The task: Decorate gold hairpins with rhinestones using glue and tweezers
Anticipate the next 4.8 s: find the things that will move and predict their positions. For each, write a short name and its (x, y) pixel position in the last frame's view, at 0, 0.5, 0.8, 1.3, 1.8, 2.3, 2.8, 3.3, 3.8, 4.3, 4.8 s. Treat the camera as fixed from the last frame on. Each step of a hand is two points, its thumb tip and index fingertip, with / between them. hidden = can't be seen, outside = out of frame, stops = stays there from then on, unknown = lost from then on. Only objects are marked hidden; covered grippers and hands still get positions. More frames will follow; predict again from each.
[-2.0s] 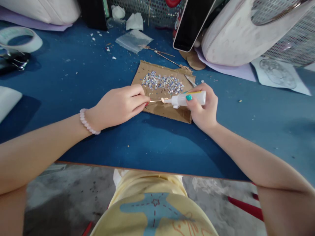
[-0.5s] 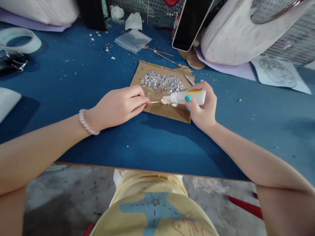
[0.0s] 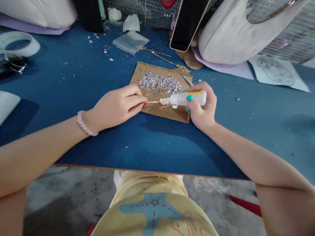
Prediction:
white glue bottle with yellow label: (188, 99) (185, 100) (187, 100) (187, 100) (191, 98) (198, 94) (197, 98) (201, 86) (192, 84) (183, 91) (220, 59)
gold hairpin with ornate head: (156, 102) (155, 102) (155, 103) (156, 104) (155, 101) (154, 97) (154, 96) (153, 95) (142, 83) (139, 76) (143, 87)
left hand: (143, 104)/(147, 103) (144, 104)/(147, 103) (144, 105)/(147, 104) (143, 106)/(147, 104) (142, 104)/(146, 102) (140, 101)/(145, 99) (139, 99)/(146, 97) (138, 97)/(144, 95) (130, 85)/(136, 84) (125, 81)/(131, 81) (128, 90)/(134, 89)
right hand: (187, 96)/(185, 94) (182, 99)/(183, 97) (184, 99)/(184, 97) (185, 98)/(184, 95) (189, 95)/(188, 95) (197, 89)/(194, 92) (193, 97)/(191, 94) (194, 92)/(197, 80) (185, 96)/(185, 81) (178, 103)/(175, 89) (206, 76)/(216, 65)

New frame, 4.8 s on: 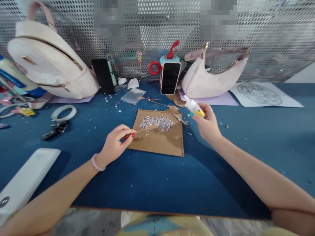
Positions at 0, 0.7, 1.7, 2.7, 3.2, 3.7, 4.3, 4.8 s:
white glue bottle with yellow label: (194, 108) (215, 99) (210, 107) stops
gold hairpin with ornate head: (143, 130) (139, 130) (143, 133) (148, 143) (148, 143) (148, 144) (149, 144) (150, 147)
metal tweezers: (180, 119) (180, 119) (180, 119) (180, 122) (179, 135) (171, 151) (169, 148) (169, 151)
left hand: (132, 135)/(137, 133) (133, 135)/(135, 135) (133, 136)/(136, 136) (140, 144)/(143, 144) (140, 144)/(143, 143) (140, 145)/(143, 144) (139, 145)/(143, 145) (138, 147)/(143, 146)
right hand: (190, 116)/(196, 107) (212, 102)/(207, 101) (203, 112)/(206, 114) (185, 124)/(186, 127) (187, 136)/(187, 139) (178, 152)/(186, 154) (177, 150)/(174, 148) (171, 158)/(171, 153)

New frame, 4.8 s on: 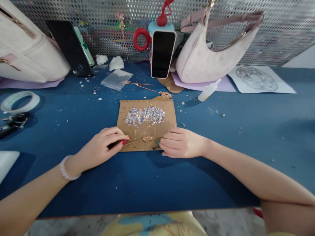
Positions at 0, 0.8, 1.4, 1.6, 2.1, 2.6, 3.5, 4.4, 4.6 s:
metal tweezers: (158, 146) (166, 151) (174, 154) (172, 160) (170, 174) (171, 167) (174, 134) (177, 129) (176, 129)
left hand: (123, 142)/(130, 140) (123, 142)/(129, 140) (123, 143)/(130, 141) (123, 143)/(129, 142) (123, 144)/(130, 142) (125, 145)/(131, 142) (124, 147)/(131, 146) (120, 141)/(129, 141) (120, 138)/(130, 135)
right hand: (162, 152)/(162, 146) (163, 157)/(165, 158) (169, 154)/(163, 155) (163, 167)/(153, 167) (161, 168)/(158, 173) (158, 174)/(155, 175) (164, 138)/(164, 137) (166, 133)/(165, 135) (166, 134)/(164, 134)

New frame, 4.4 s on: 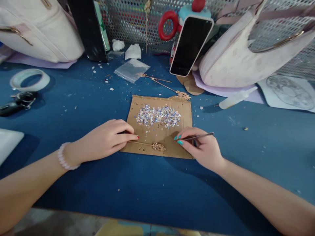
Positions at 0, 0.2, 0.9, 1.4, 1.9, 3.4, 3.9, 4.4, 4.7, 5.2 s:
metal tweezers: (194, 137) (193, 138) (190, 138) (188, 139) (188, 138) (191, 140) stops
left hand: (127, 138)/(137, 140) (128, 135)/(138, 133) (128, 140)/(141, 126) (132, 145)/(145, 126) (136, 145)/(150, 124) (147, 153)/(160, 129) (148, 137)/(157, 120) (151, 135)/(161, 119) (152, 134)/(162, 121) (151, 130)/(160, 120)

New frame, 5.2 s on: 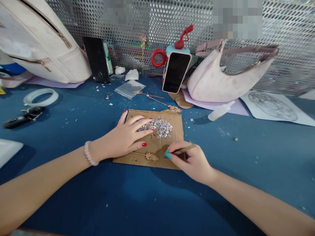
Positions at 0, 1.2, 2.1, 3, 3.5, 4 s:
metal tweezers: (181, 150) (185, 140) (190, 134) stops
left hand: (145, 141)/(153, 131) (132, 124)/(141, 118) (133, 126)/(141, 116) (139, 135)/(144, 119) (133, 128)/(143, 119) (132, 133)/(145, 119)
right hand: (170, 153)/(169, 155) (175, 142)/(174, 143) (177, 137)/(177, 136) stops

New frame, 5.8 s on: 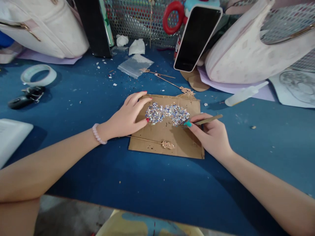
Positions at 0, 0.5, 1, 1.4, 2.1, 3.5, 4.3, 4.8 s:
metal tweezers: (203, 121) (205, 119) (203, 121) (202, 123) (198, 127) stops
left hand: (147, 118)/(153, 100) (147, 120)/(153, 101) (146, 114)/(149, 99) (144, 112)/(148, 99) (145, 112)/(149, 100) (145, 113)/(151, 102) (150, 137)/(154, 137) (151, 140)/(147, 142)
right hand: (188, 123)/(189, 123) (190, 121)/(191, 121) (189, 123)/(189, 122) (187, 125)/(187, 125) (187, 126)/(184, 128) stops

